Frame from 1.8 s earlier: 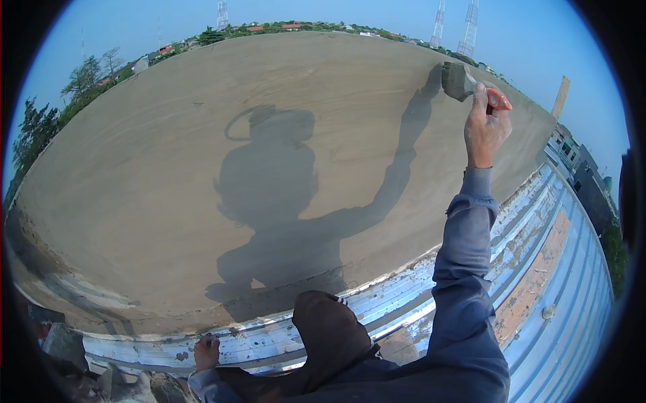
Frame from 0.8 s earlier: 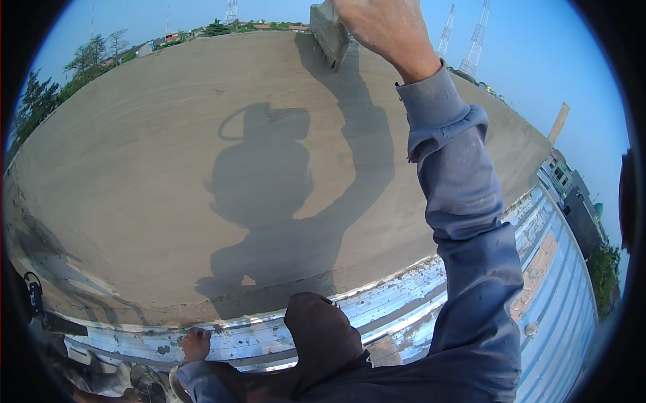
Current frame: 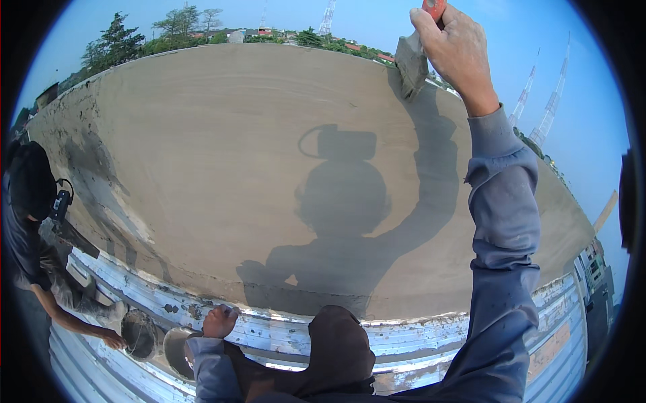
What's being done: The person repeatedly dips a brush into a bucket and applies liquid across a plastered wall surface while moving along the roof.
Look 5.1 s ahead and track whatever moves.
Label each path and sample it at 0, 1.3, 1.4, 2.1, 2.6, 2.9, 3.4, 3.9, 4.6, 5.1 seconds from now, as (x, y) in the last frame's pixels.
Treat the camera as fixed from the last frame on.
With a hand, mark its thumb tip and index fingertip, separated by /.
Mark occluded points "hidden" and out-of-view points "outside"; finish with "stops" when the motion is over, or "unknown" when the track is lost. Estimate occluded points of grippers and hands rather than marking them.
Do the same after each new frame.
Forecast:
wide paintbrush with red handle: (418, 48) (430, 49) (468, 66) (260, 11) (214, 11) (152, 35) (432, 66) (471, 99) (524, 113) (522, 115)
left hand: (235, 313)/(229, 313) (234, 325)/(229, 324) (235, 330)/(231, 329) (189, 377)/(190, 378) outside (133, 398)/(141, 402) (112, 379)/(120, 384) (81, 344)/(86, 349) (84, 339)/(90, 344) (89, 347)/(95, 351)
right hand: (417, 17)/(435, 30) (441, 9)/(459, 35) (472, 25)/(486, 51) outside/(279, 5) (215, 9)/(222, 6) (151, 41)/(159, 33) (415, 76)/(425, 69) (479, 108)/(484, 109) (522, 115)/(523, 115) (522, 108)/(521, 115)

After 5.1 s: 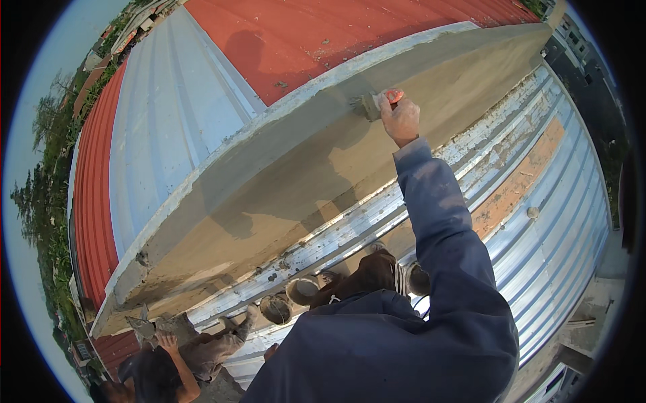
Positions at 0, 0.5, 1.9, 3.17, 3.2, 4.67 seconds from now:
wide paintbrush with red handle: (378, 103) (297, 151) (323, 154) (281, 164) (263, 177) (419, 100)
left hand: (277, 339)/(279, 338) (277, 331)/(279, 331) (281, 331)/(285, 331) (290, 337)/(293, 337) (289, 337)/(292, 337) (270, 348)/(273, 348)
right hand: (376, 98)/(379, 98) (309, 146)/(311, 144) (333, 165)/(334, 159) (293, 167)/(290, 161) (271, 184)/(268, 178) (417, 105)/(420, 100)

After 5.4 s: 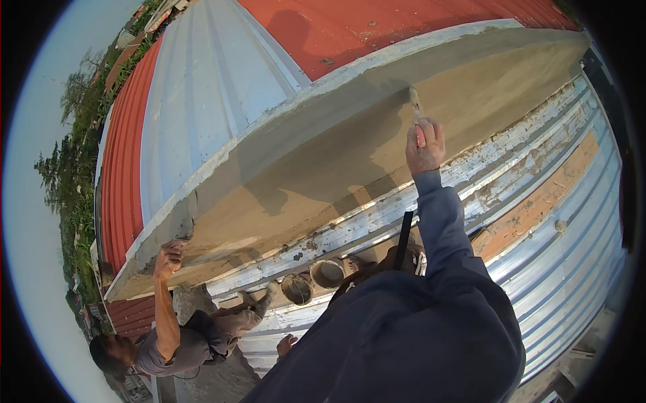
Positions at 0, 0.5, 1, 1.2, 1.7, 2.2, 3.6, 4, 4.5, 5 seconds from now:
wide paintbrush with red handle: (417, 113) (284, 184) (237, 210) (223, 234) (272, 190) (391, 125) (402, 153) (318, 189) (484, 94) (430, 202)
left hand: (296, 337)/(292, 332) (296, 340)/(300, 339) (296, 332)/(299, 331) (300, 341)/(304, 340) (305, 341)/(309, 341) (291, 331)/(291, 329) (283, 341)/(280, 335) (276, 317)/(278, 318) (278, 314)/(279, 313) (295, 281)/(292, 284)
right hand: (401, 132)/(404, 124) (297, 202)/(290, 193) (246, 228)/(238, 221) (235, 250)/(224, 245) (285, 206)/(279, 201) (386, 149)/(387, 145) (391, 176)/(392, 172) (329, 212)/(328, 209) (474, 104)/(477, 102) (424, 213)/(428, 209)

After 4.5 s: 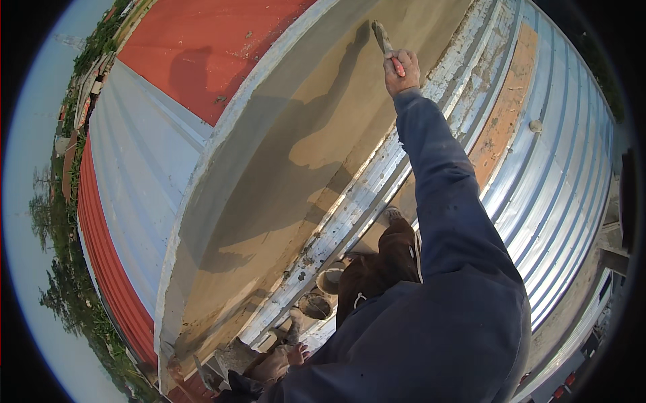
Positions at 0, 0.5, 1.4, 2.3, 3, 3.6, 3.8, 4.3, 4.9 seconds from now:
wide paintbrush with red handle: (388, 47) (387, 184) (449, 242) (448, 239) (413, 189) (290, 200) (298, 202) (284, 214) (248, 258)
left hand: (304, 342)/(305, 340) (299, 312)/(300, 315) (301, 292)/(301, 295) (300, 298)/(299, 302) (318, 285)/(319, 287) (312, 304)/(313, 307) (310, 309)/(311, 312) (305, 311)/(306, 313) (301, 313)/(301, 313)
right hand: (382, 64)/(383, 60) (385, 197)/(387, 192) (450, 240)/(453, 246) (448, 237)/(450, 240) (433, 202)/(429, 198) (312, 216)/(311, 206) (313, 227)/(313, 219) (302, 236)/(300, 231) (275, 276)/(268, 271)

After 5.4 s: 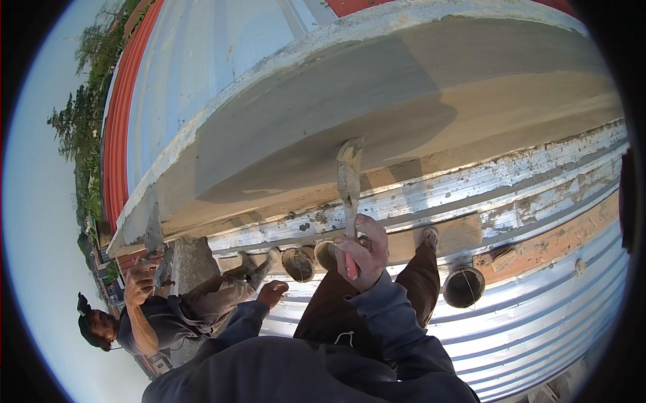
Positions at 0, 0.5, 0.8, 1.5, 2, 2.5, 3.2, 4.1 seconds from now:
wide paintbrush with red handle: (349, 197) (488, 181) (289, 216) (428, 175) (337, 233) (454, 260) (467, 298) (473, 301)
left hand: (287, 287)/(286, 287) (286, 287)/(288, 286) (285, 287)/(286, 287) (288, 292)/(289, 292) (285, 293)/(287, 294) (294, 272)/(294, 271) (318, 272)/(318, 271) (335, 251)/(335, 246)
right hand: (340, 244)/(342, 240) (457, 208)/(461, 211) (298, 262)/(293, 258) (409, 210)/(410, 213) (336, 263)/(338, 259) (460, 269)/(460, 265) (471, 303)/(468, 303) (481, 300)/(473, 303)

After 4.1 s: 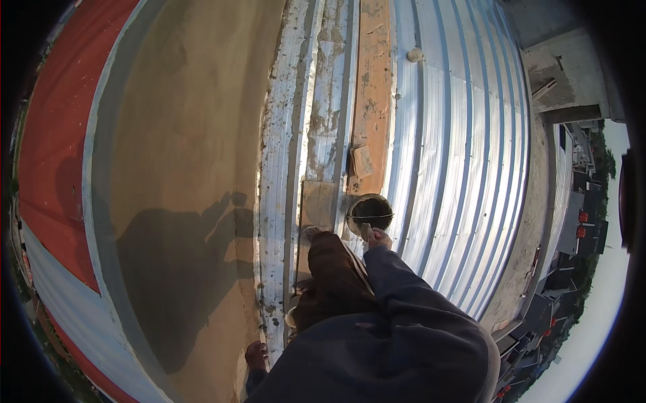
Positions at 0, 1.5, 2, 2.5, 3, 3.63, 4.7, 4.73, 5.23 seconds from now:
wide paintbrush with red handle: (367, 233) (382, 239) (391, 248) (387, 241) (385, 235) (378, 239) (373, 243) (373, 244) (374, 233)
right hand: (368, 226)/(372, 230) (381, 232)/(384, 233) (391, 244)/(392, 244) (387, 236)/(388, 238) (384, 230)/(387, 230) (378, 233)/(379, 231) (373, 238)/(375, 233) (372, 238)/(373, 233) (375, 229)/(374, 229)

